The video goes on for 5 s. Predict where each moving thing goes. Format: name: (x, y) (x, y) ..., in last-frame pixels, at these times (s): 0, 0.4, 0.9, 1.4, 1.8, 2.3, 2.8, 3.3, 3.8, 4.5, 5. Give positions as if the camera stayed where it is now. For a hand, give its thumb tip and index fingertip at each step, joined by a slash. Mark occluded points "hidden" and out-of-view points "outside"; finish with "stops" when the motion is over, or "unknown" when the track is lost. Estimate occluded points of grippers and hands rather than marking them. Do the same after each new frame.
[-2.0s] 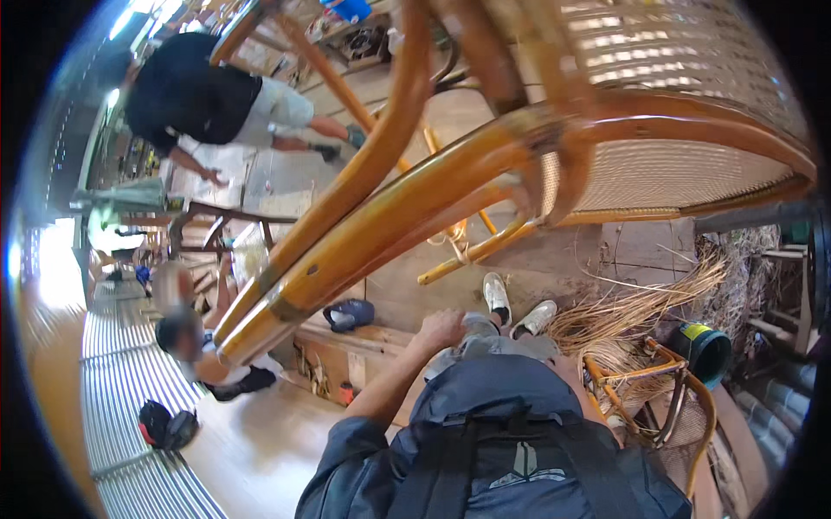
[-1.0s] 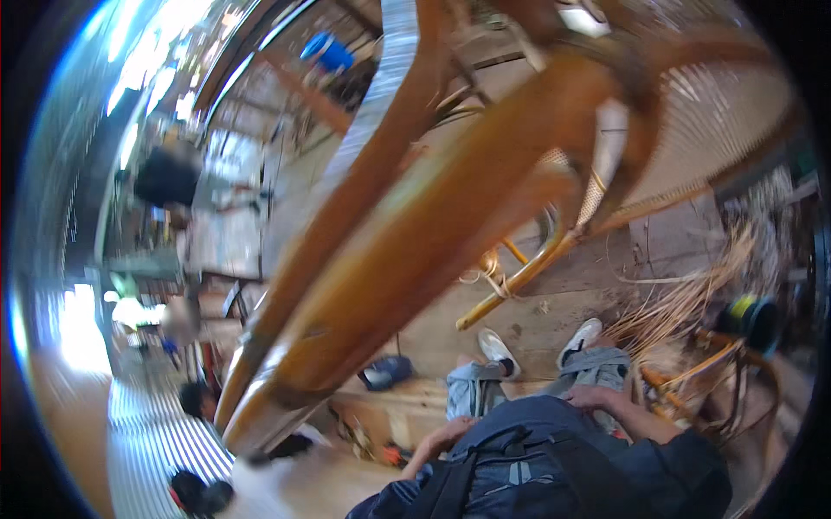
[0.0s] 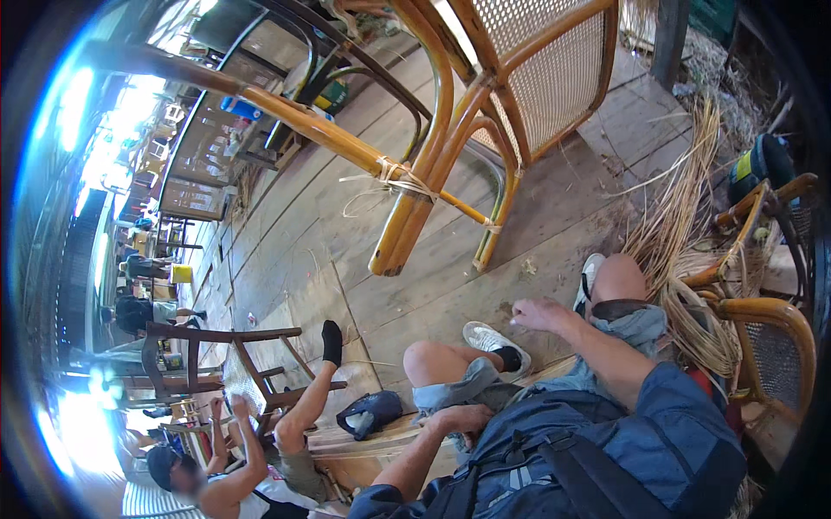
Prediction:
long thin rattan strip: (649, 182) (649, 182) (649, 182) (649, 182) (649, 182) (649, 182) (649, 182) (541, 181) (610, 271) (460, 293) (554, 282)
left hand: (492, 434)/(499, 435) (547, 327)/(536, 300) (567, 348)/(576, 339) (452, 306)/(449, 278) (399, 253)/(381, 247) (364, 259)/(365, 246) (490, 336)/(491, 336) (521, 274)/(515, 271) (477, 309)/(475, 313) (440, 334)/(448, 322) (514, 322)/(520, 321)
right hand: (514, 320)/(519, 316) (609, 241)/(612, 221) (628, 357)/(638, 330) (620, 298)/(617, 297) (652, 305)/(648, 303) (643, 314)/(636, 315) (591, 223)/(593, 222) (540, 199)/(538, 202) unknown

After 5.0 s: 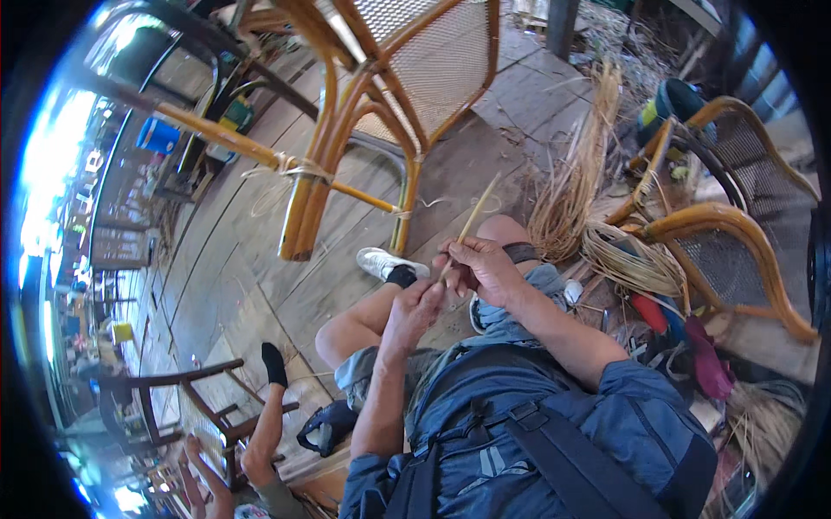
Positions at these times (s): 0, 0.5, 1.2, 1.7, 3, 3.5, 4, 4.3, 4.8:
long thin rattan strip: (461, 239) (412, 252) (434, 206) (489, 295) (429, 324) (427, 355) (425, 369) (423, 373) (422, 347)
dark-bladed knife: hidden hidden (567, 372) (573, 358) (466, 353) (477, 349) (481, 344) (494, 330) (577, 340)
left hand: (429, 284)/(437, 284) (398, 262)/(406, 251) (416, 242)/(412, 243) (478, 311)/(474, 316) (418, 353)/(420, 356) (410, 387)/(411, 389) (408, 398)/(410, 402) (396, 416)/(397, 421) (363, 337)/(361, 330)
right hand: (457, 240)/(444, 248) (676, 275)/(670, 273) (564, 394)/(575, 383) (566, 379)/(579, 364) (428, 359)/(422, 350) (439, 352)/(434, 350) (440, 352)/(439, 346) (454, 336)/(453, 334) (583, 309)/(576, 314)

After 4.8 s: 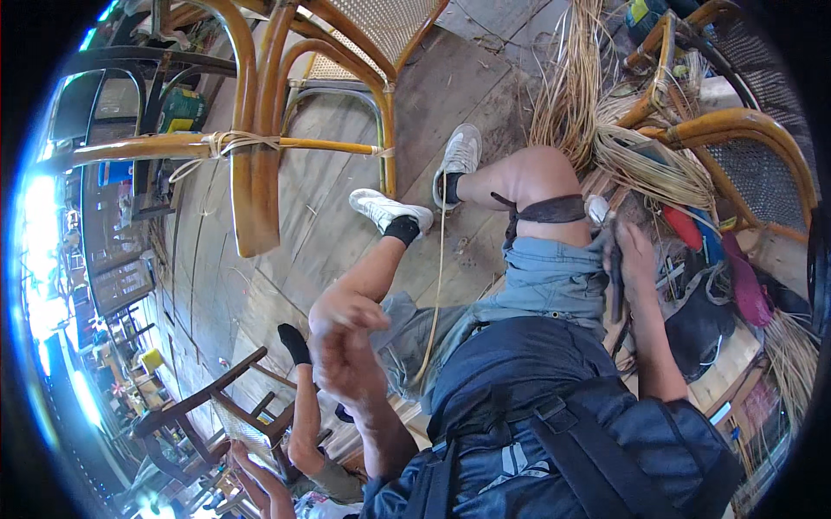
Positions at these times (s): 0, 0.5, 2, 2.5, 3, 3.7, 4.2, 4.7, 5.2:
long thin rattan strip: (431, 337) (423, 334) (487, 214) (466, 259) (446, 281) (406, 305) (407, 297) (257, 289) (337, 221)
dark-bladed knife: (615, 272) (638, 296) hidden (605, 334) (625, 307) (507, 297) (492, 242) (607, 286) (605, 314)
left hand: (354, 337)/(350, 326) (329, 422)/(371, 389) (454, 254)/(470, 243) (558, 262)/(570, 276) (546, 270)/(553, 272) (485, 267)/(491, 277) (478, 247)/(483, 252) (229, 294)/(229, 276) (269, 239)/(274, 236)
right hand: (616, 233)/(608, 239) (464, 290)/(439, 309) (552, 261)/(548, 245) (597, 337)/(605, 326) (622, 256)/(610, 253) (504, 261)/(487, 246) (508, 229)/(497, 201) (613, 270)/(611, 270) (616, 251)/(619, 240)

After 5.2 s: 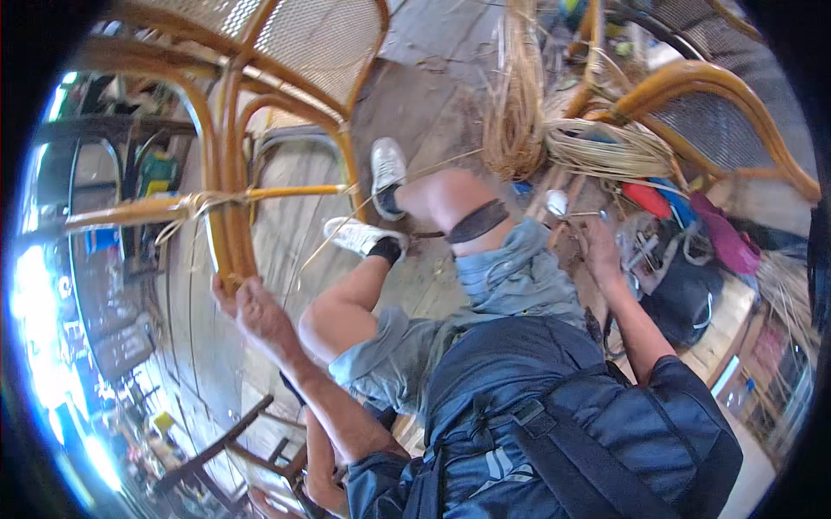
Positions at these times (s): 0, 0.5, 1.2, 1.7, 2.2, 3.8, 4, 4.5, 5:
long thin rattan strip: (309, 259) (300, 308) (407, 332) (416, 328) (406, 332) (384, 308) (384, 308) (390, 306) (397, 305)
dark-bladed knife: (586, 302) (590, 326) stops
thin glue applicator stick: (584, 214) (581, 216) (582, 213) (569, 208) (581, 210) (220, 301) (219, 308) (204, 313) (245, 273)
left hand: (251, 284)/(255, 281) (262, 287)/(266, 287) (320, 357)/(326, 352) (329, 344)/(331, 336) (346, 337)/(341, 333) (352, 318)/(341, 313) stops
right hand: (584, 238)/(585, 227) (576, 227)/(571, 218) (589, 194)/(587, 189) (570, 208)/(570, 201) (595, 199)/(587, 203) (275, 275)/(251, 287) (275, 280)/(249, 292) (243, 288)/(225, 295) (285, 249)/(273, 247)

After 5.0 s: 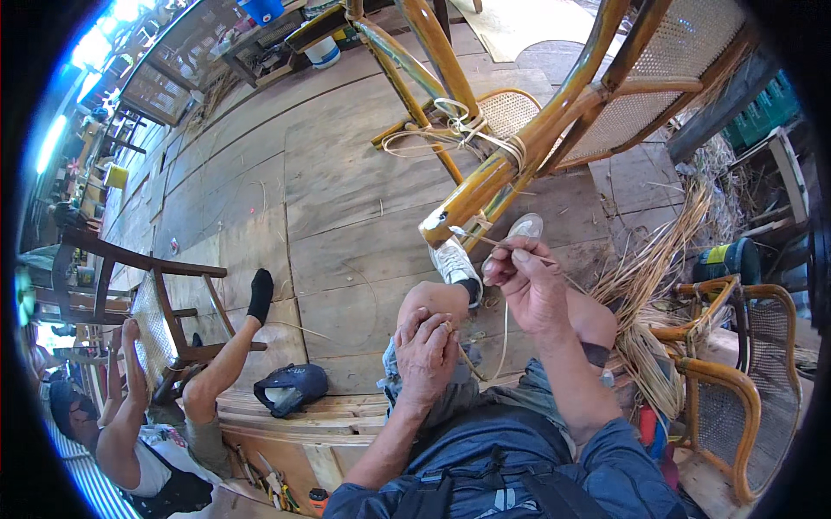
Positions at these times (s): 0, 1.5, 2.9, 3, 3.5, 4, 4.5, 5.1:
long thin rattan strip: (501, 363) (470, 377) (449, 370) (450, 371) (452, 371) (452, 372) (440, 362) (445, 364)
thin glue applicator stick: (486, 240) (609, 389) (475, 235) (477, 233) (479, 226) (481, 226) (463, 241) (445, 231)
left hand: (452, 337)/(451, 325) (424, 325)/(418, 317) (411, 333)/(408, 326) (412, 333)/(409, 327) stops
right hand: (512, 256)/(505, 243) (605, 393)/(609, 387) (494, 229)/(486, 233) (494, 226)/(486, 230) (488, 220)/(475, 229) (493, 220)/(482, 232) (486, 243)/(477, 247) (468, 230)/(460, 241)

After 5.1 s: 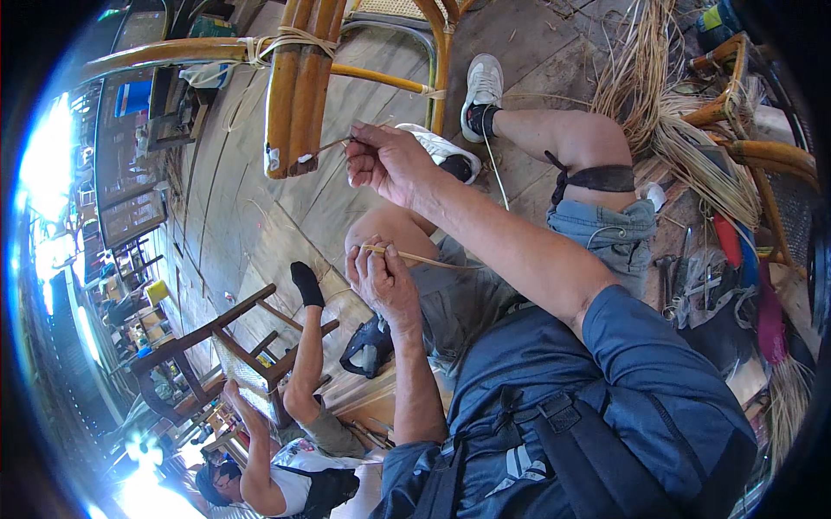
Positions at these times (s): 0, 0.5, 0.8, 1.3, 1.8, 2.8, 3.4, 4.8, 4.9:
thin glue applicator stick: (335, 144) (334, 135) (335, 135) (332, 147) (350, 137) (348, 138) (347, 135) (353, 133) (384, 127)
right hand: (359, 125)/(357, 140) (347, 115)/(354, 133) (351, 119)/(357, 135) (346, 127)/(352, 145) (370, 115)/(371, 133) (382, 124)/(370, 131) (377, 122)/(368, 134) (385, 116)/(378, 128) (424, 107)/(416, 118)

